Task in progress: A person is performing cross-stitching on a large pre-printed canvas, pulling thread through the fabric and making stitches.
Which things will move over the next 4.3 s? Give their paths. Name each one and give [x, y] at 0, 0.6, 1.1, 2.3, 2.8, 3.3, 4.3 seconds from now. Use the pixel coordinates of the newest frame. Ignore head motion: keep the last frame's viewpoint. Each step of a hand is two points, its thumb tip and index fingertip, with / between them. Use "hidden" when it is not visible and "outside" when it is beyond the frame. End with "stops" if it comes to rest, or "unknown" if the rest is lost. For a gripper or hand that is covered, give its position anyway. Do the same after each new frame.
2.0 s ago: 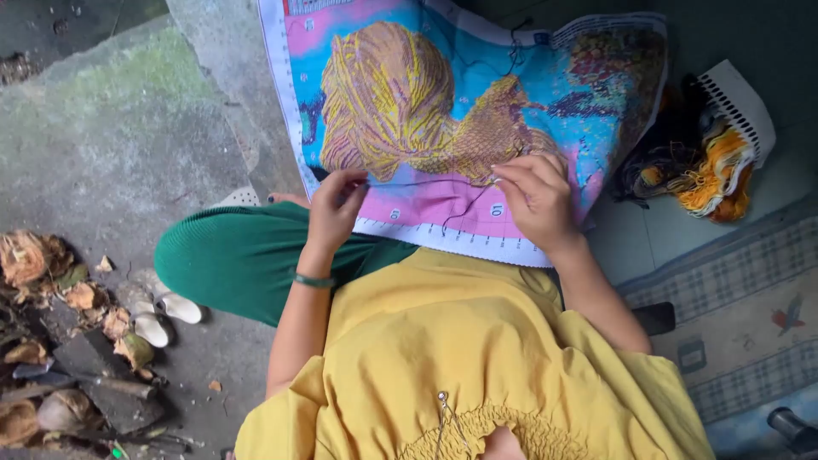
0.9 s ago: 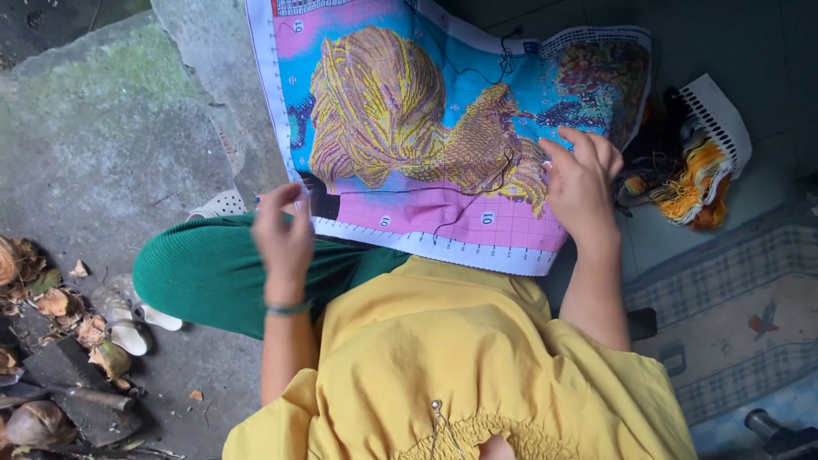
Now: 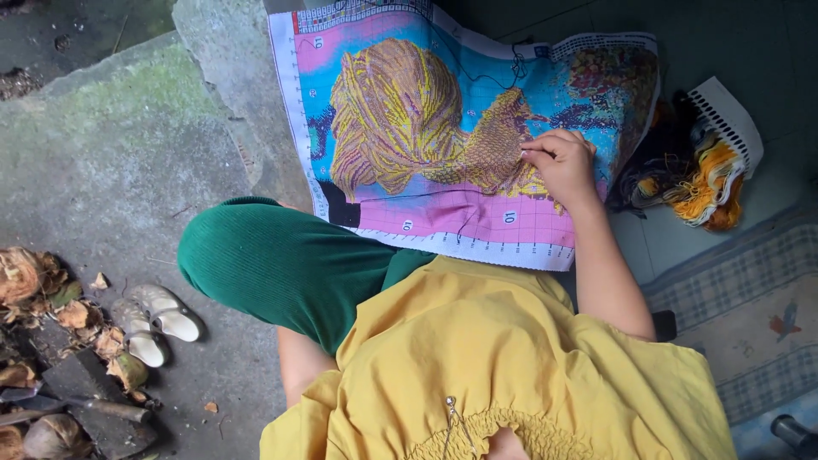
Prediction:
printed cross-stitch canvas: [467, 138] [467, 138] [467, 138] [467, 138] [467, 138] [467, 131] [477, 115]
needle with black thread: [518, 156] [497, 148] [435, 175] [379, 214] [377, 209] [478, 171] [522, 207]
left hand: [168, 261]/[176, 261] [177, 265]/[189, 264] [250, 253]/[230, 252] [369, 230]/[371, 222] [395, 226]/[379, 177] [303, 197]/[289, 224] [335, 168]/[311, 181]
right hand: [525, 152]/[523, 146] [505, 145]/[497, 139] [447, 173]/[439, 166] [410, 227]/[394, 198] [409, 200]/[407, 205] [489, 157]/[489, 160] [535, 213]/[540, 223]

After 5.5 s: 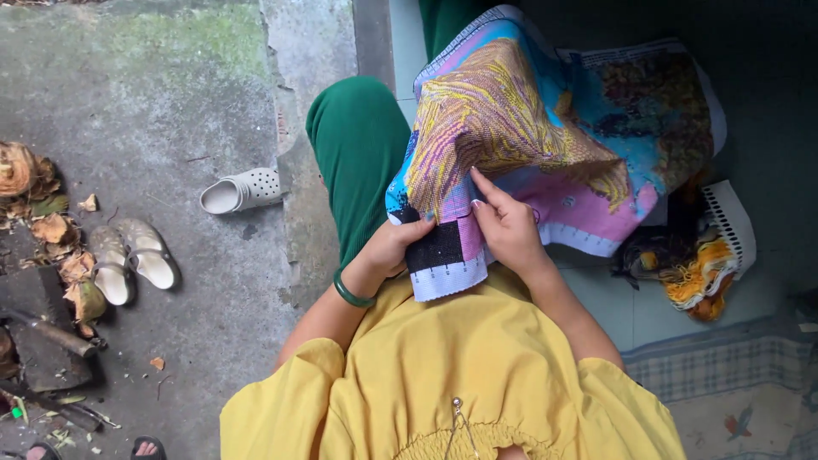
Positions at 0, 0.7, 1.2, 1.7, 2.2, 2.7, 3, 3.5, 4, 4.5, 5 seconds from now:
printed cross-stitch canvas: [543, 143] [522, 147] [515, 151] [502, 143] [497, 124] [495, 131] [500, 135] stops
needle with black thread: [476, 207] [436, 257] [424, 280] [419, 273] [414, 259] [412, 239] [414, 235] stops
left hand: [448, 203]/[451, 200] [421, 190]/[419, 167] [405, 226]/[414, 208] [419, 200]/[419, 173] [391, 209]/[387, 200] [409, 216]/[403, 205] [412, 218]/[403, 202] [409, 222]/[399, 200] [409, 222]/[403, 202] [413, 211]/[402, 195] [412, 210]/[403, 202]
right hand: [480, 210]/[473, 177] [441, 257]/[436, 252] [436, 296]/[426, 289] [429, 279]/[422, 268] [428, 256]/[424, 246] [417, 242]/[415, 232] [420, 238]/[418, 229] [418, 236]/[415, 227] [422, 237]/[419, 229] [415, 234]/[419, 229] [418, 231]/[420, 229]

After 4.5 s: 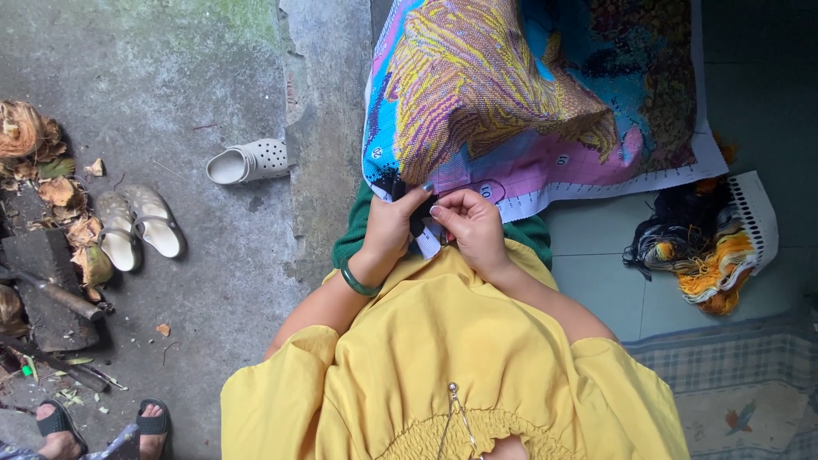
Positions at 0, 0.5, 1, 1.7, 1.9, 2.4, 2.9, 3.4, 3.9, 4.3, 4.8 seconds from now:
needle with black thread: [431, 207] [432, 205] [434, 200] [433, 194] [437, 196] [762, 263] [728, 216] [439, 209] [439, 203] stops
right hand: [434, 208]/[438, 203] [436, 205]/[439, 202] [439, 201]/[444, 198] [434, 196]/[436, 188] [443, 191]/[451, 192] outside/[799, 296] [788, 214]/[777, 217] [443, 215]/[443, 204] [444, 205]/[444, 201] stops

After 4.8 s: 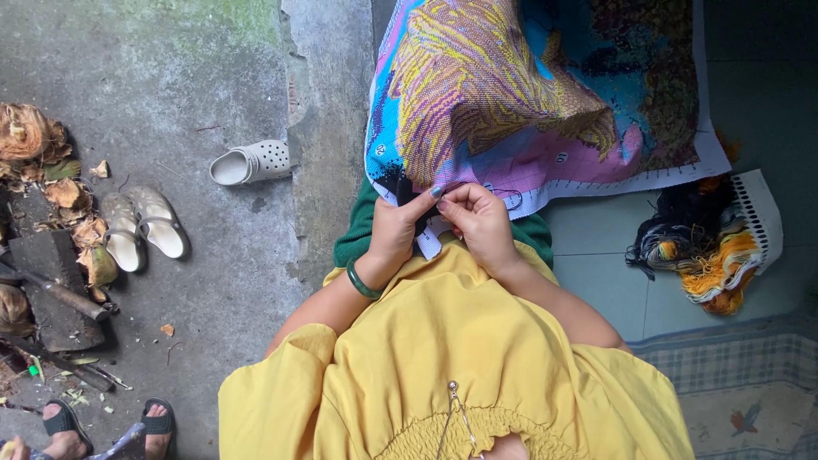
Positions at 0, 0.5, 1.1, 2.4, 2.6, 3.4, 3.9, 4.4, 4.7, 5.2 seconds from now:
needle with black thread: [438, 201] [439, 200] [442, 198] [719, 239] [768, 246] [441, 206] [442, 203] stops

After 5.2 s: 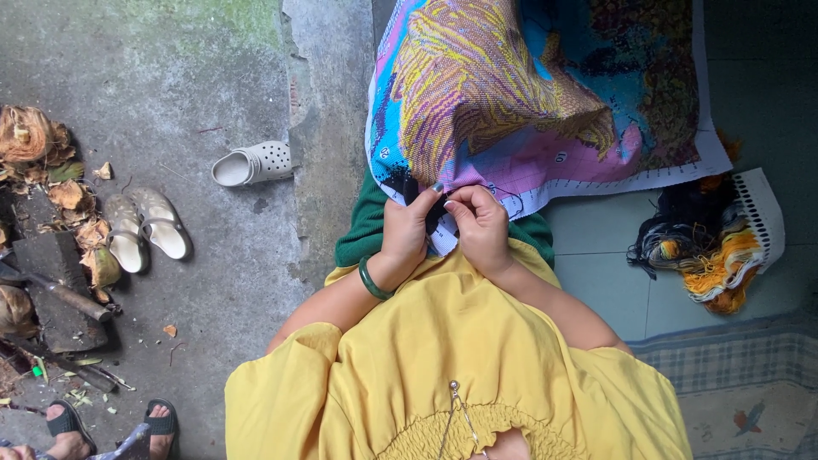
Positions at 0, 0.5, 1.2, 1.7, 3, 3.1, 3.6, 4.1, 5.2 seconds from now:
needle with black thread: [445, 199] [444, 197] [570, 227] hidden [442, 207] [442, 207] [440, 206] [442, 205] [489, 221]
left hand: [442, 178]/[430, 170] [444, 180]/[435, 175] [427, 182]/[426, 171] [420, 182]/[420, 163] [437, 184]/[433, 178] [438, 185]/[434, 179] [440, 180]/[430, 175] [437, 184]/[426, 176] [435, 188]/[432, 181]
right hand: [446, 200]/[447, 202] [450, 197]/[459, 192] [633, 201]/[630, 211] unknown

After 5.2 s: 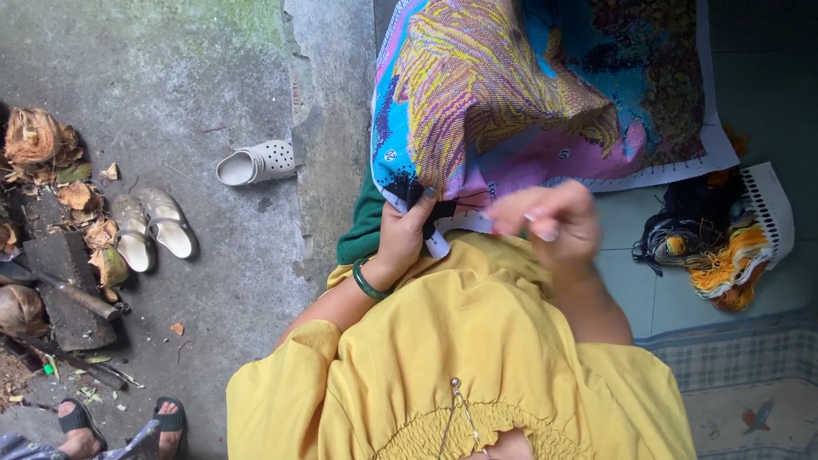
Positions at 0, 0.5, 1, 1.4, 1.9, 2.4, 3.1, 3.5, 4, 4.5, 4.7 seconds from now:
needle with black thread: [488, 217] [780, 220] [508, 198] [436, 209] [440, 205] [442, 203] [445, 199] [447, 194] [594, 212] [756, 224] [566, 195]
left hand: [435, 184]/[433, 178] [421, 182]/[420, 161] [434, 174]/[429, 167] [436, 186]/[429, 180] [441, 184]/[432, 180] [446, 192]/[437, 185] [441, 180]/[430, 174] [441, 175]/[440, 171] [425, 185]/[421, 159] stops
right hand: [542, 228]/[533, 220] outside/[811, 234] [523, 208]/[515, 206] [444, 214]/[442, 206] [448, 209]/[445, 202] [449, 206]/[447, 201] [450, 199]/[452, 203] [451, 192]/[471, 167] [674, 205]/[677, 205] outside/[802, 227] [612, 182]/[613, 183]

